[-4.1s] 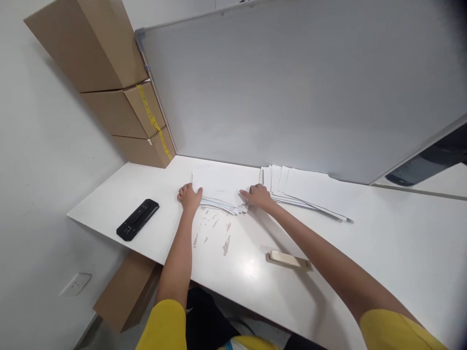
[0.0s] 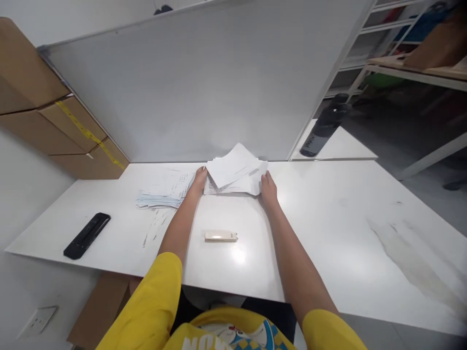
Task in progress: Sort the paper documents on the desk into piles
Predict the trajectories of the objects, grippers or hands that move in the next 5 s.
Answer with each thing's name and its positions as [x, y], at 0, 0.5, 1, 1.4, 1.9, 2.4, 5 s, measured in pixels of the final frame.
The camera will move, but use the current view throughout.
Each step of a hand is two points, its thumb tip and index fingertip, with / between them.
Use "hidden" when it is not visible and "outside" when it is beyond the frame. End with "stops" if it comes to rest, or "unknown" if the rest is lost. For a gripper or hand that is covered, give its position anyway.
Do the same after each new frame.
white PONY text document: hidden hidden hidden [176, 188] [177, 202] [192, 206] hidden
left hand: [213, 164]/[208, 159] [221, 191]/[221, 175] [226, 187]/[231, 174] [225, 184]/[223, 167] [198, 216]/[184, 202] [200, 209]/[194, 198] unknown
right hand: [261, 174]/[266, 166] [241, 191]/[242, 176] [253, 188]/[259, 171] [276, 184]/[276, 171] [275, 183]/[272, 177] [211, 204]/[215, 204] [214, 227]/[219, 213]

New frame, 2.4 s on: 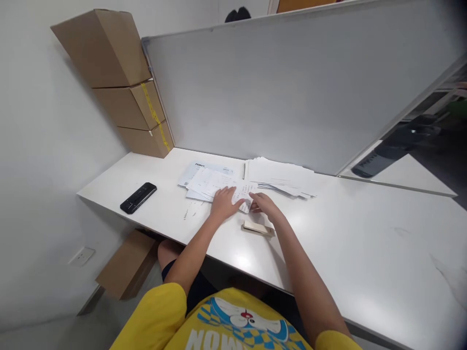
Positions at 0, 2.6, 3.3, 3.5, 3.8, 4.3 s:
white PONY text document: [230, 192] hidden [260, 247] [264, 249] [265, 277] [273, 301]
right hand: [248, 194]/[250, 196] [260, 212]/[261, 202] [280, 267]/[277, 256] [288, 274]/[281, 266] [289, 283]/[284, 278] [305, 307]/[299, 299]

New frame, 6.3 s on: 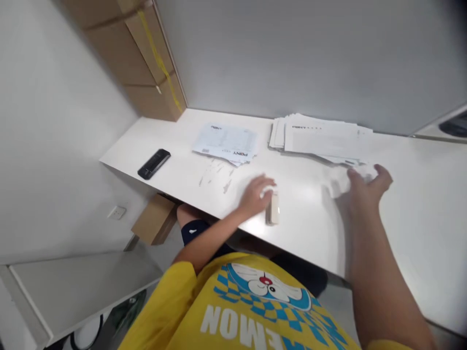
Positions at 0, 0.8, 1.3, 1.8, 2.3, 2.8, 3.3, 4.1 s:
pale blue PONY form with table: [226, 144] [232, 157] [287, 220] [272, 242] [257, 235] [275, 240] [301, 243] [366, 261]
pale blue PONY form: hidden hidden [228, 150] [225, 153] [256, 226] [267, 210] [228, 115] [228, 145]
left hand: [272, 186]/[279, 177] [244, 177]/[250, 167] [265, 236]/[280, 229] [230, 176]/[238, 168] [265, 257]/[275, 251] [254, 214]/[245, 230] [231, 149]/[239, 144] [268, 251]/[255, 218]
right hand: [343, 169]/[364, 162] [351, 223]/[350, 221] [301, 231]/[298, 223] [291, 242]/[289, 230] [292, 236]/[278, 226] [282, 236]/[275, 224] [329, 254]/[321, 245] [353, 251]/[352, 247]

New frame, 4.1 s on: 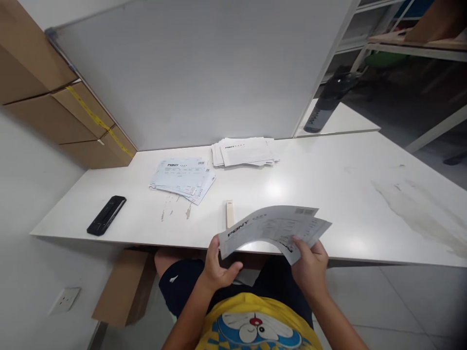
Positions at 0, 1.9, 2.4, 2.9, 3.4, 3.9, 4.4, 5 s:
cream stapler: [230, 214] hidden [230, 227] [232, 225] stops
pale blue PONY form with table: [296, 238] hidden hidden hidden [253, 152] stops
pale blue PONY form: [181, 176] [181, 176] [181, 176] [181, 176] [182, 180] [200, 182] [208, 173] [207, 186]
left hand: [236, 265]/[214, 235] [238, 228]/[243, 215] [245, 237]/[241, 215] [246, 239]/[242, 217] [175, 186]/[163, 180] [183, 183]/[175, 179] [184, 183]/[185, 178] [187, 185]/[181, 182]

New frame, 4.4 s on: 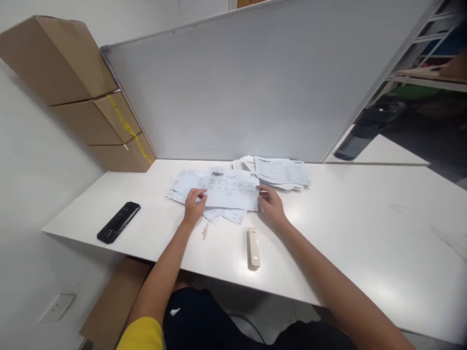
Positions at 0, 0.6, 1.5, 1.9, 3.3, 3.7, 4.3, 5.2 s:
pale blue PONY form: [232, 190] [229, 203] [231, 204] [235, 204] [260, 191] [280, 324] [301, 309] hidden
left hand: [205, 197]/[207, 192] [205, 198]/[199, 194] [222, 215]/[219, 196] [216, 202]/[206, 196] [211, 239]/[208, 224] [220, 271]/[215, 247] [233, 286]/[228, 255] [231, 211]/[224, 201]
right hand: [260, 198]/[257, 188] [256, 198]/[258, 190] [249, 205]/[249, 194] [252, 205]/[253, 194] [286, 219]/[278, 208] [317, 328]/[303, 304] [343, 320]/[334, 300] unknown

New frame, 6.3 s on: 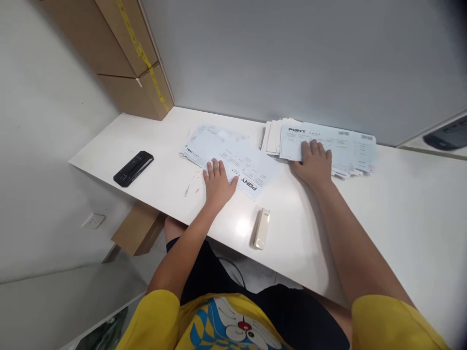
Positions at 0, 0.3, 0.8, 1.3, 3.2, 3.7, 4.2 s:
pale blue PONY form: [241, 165] [241, 165] [239, 167] [240, 166] [283, 182] [279, 181] [295, 171]
right hand: [291, 158]/[306, 142] [285, 157]/[315, 133] [274, 160]/[280, 152] [260, 169]/[271, 168] unknown

